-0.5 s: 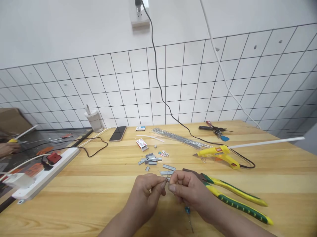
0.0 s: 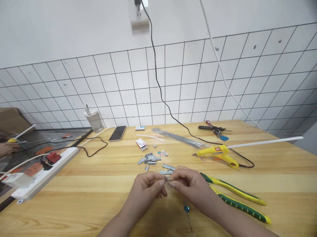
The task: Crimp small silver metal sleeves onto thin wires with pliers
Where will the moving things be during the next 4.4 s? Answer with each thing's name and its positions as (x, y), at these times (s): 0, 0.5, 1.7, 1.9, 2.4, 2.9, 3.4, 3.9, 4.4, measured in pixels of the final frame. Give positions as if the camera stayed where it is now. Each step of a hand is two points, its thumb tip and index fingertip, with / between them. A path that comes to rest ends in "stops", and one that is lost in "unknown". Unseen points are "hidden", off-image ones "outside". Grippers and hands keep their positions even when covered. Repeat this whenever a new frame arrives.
yellow and green pliers: (219, 188) (219, 188) (219, 188) (219, 188) (219, 188) (209, 184) (209, 159) (185, 157) (202, 148)
thin wire with metal sleeve: (166, 178) (165, 179) (165, 178) (166, 178) (161, 173) (153, 168) (154, 170) (147, 172) (145, 177)
left hand: (168, 180)/(167, 184) (163, 181)/(166, 187) (167, 178)/(166, 179) (166, 176)/(165, 183) (161, 173)/(160, 177) (153, 168)/(152, 171) (153, 171)/(152, 176) (146, 174)/(143, 179) (143, 175)/(139, 183)
right hand: (170, 182)/(171, 186) (169, 181)/(174, 186) (166, 177)/(173, 185) (166, 178)/(172, 186) (169, 176)/(169, 176) (236, 206)/(208, 175) (206, 174)/(196, 163) (190, 169)/(179, 150) (208, 166)/(195, 153)

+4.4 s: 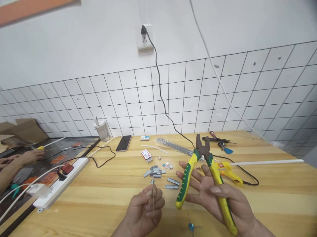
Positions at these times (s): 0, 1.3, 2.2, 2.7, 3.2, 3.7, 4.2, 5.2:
yellow and green pliers: (205, 172) (189, 199) (180, 189) (176, 189) (180, 189) (183, 185) (184, 196) (178, 189)
thin wire with metal sleeve: (153, 194) (158, 215) (155, 183) (155, 183) (158, 189) (151, 190) (156, 207) (155, 182)
left hand: (151, 192)/(148, 199) (158, 214)/(161, 215) (154, 186)/(151, 197) (155, 183)/(154, 191) (157, 187)/(154, 191) (149, 192)/(146, 196) (154, 206)/(159, 204) (154, 182)/(152, 189)
right hand: (211, 188)/(199, 173) (209, 204)/(186, 201) (192, 199)/(180, 197) (191, 206)/(178, 203) (194, 208)/(174, 193) (199, 198)/(178, 188) (202, 202)/(179, 195) (189, 200)/(179, 199)

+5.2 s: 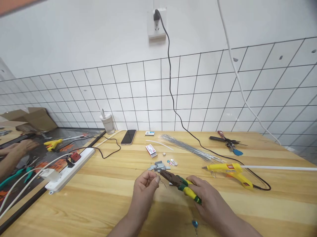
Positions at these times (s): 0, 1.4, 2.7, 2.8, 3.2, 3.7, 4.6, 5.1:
yellow and green pliers: (183, 186) (188, 187) (191, 195) (191, 195) (191, 194) (185, 184) (186, 181) (185, 186)
thin wire with metal sleeve: (159, 177) (160, 192) (162, 201) (163, 202) (162, 201) (161, 182) (155, 174) (156, 186)
left hand: (159, 176)/(157, 183) (158, 192)/(155, 194) (161, 200)/(162, 201) (161, 201)/(162, 201) (161, 199)/(164, 200) (159, 180)/(156, 186) (155, 173)/(153, 179) (155, 185)/(152, 190)
right hand: (193, 197)/(182, 195) (209, 198)/(189, 190) (209, 199)/(191, 195) (210, 200)/(190, 194) (209, 200)/(191, 196) (195, 195)/(184, 193) (201, 198)/(184, 191) (206, 197)/(184, 187)

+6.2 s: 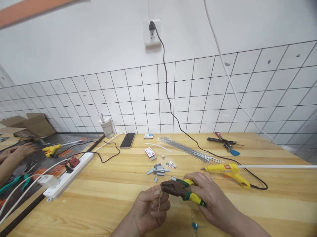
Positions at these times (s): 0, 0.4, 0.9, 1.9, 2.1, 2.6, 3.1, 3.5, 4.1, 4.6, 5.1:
yellow and green pliers: (186, 190) (186, 191) (183, 187) (179, 187) (183, 182) (183, 188) (186, 185) (185, 190) (188, 197) stops
thin wire with metal sleeve: (160, 196) (161, 196) (158, 181) (158, 177) (156, 178) (156, 184) (158, 182) (154, 194) (158, 204) (163, 210) (162, 209)
left hand: (158, 194)/(156, 198) (159, 194)/(157, 197) (157, 180)/(156, 187) (158, 177)/(157, 181) (155, 176)/(154, 181) (156, 182)/(153, 187) (157, 180)/(155, 186) (154, 192)/(152, 198) (157, 203)/(157, 208) (163, 207)/(166, 207) (161, 207)/(162, 206)
right hand: (200, 197)/(186, 194) (201, 196)/(189, 197) (191, 200)/(183, 202) (191, 202)/(178, 200) (199, 199)/(180, 188) (200, 199)/(182, 193) (204, 197)/(185, 187) (203, 199)/(186, 193) (206, 199)/(188, 194) (208, 199)/(189, 195) (210, 202)/(189, 196)

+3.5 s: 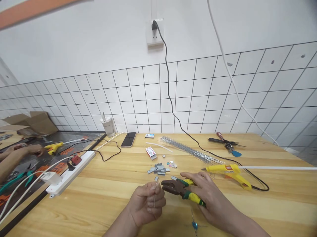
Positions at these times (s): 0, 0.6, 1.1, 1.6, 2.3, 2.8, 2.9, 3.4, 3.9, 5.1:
yellow and green pliers: (186, 190) (189, 196) (190, 198) (190, 197) (189, 192) (184, 190) (182, 189) (188, 182) (188, 192) (191, 195)
thin wire with metal sleeve: (156, 192) (159, 203) (164, 209) (163, 207) (164, 198) (160, 179) (159, 178) (159, 181) (160, 197) (164, 202)
left hand: (155, 191)/(154, 196) (158, 202)/(158, 206) (164, 205)/(167, 205) (162, 205)/(163, 205) (163, 196)/(163, 197) (160, 184)/(162, 184) (160, 183)/(162, 182) (158, 180)/(156, 185) (159, 194)/(159, 197) (163, 200)/(161, 201)
right hand: (204, 199)/(186, 193) (207, 198)/(189, 194) (209, 199)/(190, 194) (211, 201)/(190, 196) (204, 196)/(190, 195) (191, 198)/(182, 200) (191, 200)/(183, 203) (206, 198)/(186, 187) (206, 199)/(186, 193) (213, 200)/(192, 194)

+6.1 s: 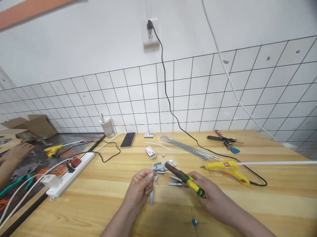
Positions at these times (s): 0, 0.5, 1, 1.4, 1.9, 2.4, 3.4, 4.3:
yellow and green pliers: (186, 179) (182, 185) (186, 187) (184, 184) (185, 184) (185, 185) (187, 186) (187, 188)
thin wire with metal sleeve: (155, 175) (157, 182) (159, 193) (156, 181) (159, 182) (157, 179) (157, 181) (158, 182)
left hand: (155, 174)/(154, 179) (156, 182)/(153, 186) (157, 190)/(156, 192) (155, 179)/(154, 185) (159, 179)/(158, 183) (160, 178)/(160, 181) (161, 181)/(160, 187) (163, 182)/(162, 184)
right hand: (199, 194)/(186, 193) (203, 199)/(182, 187) (204, 194)/(186, 188) (206, 197)/(186, 188) (207, 199)/(186, 189) (208, 199)/(195, 196) (212, 202)/(188, 192) (208, 203)/(194, 204)

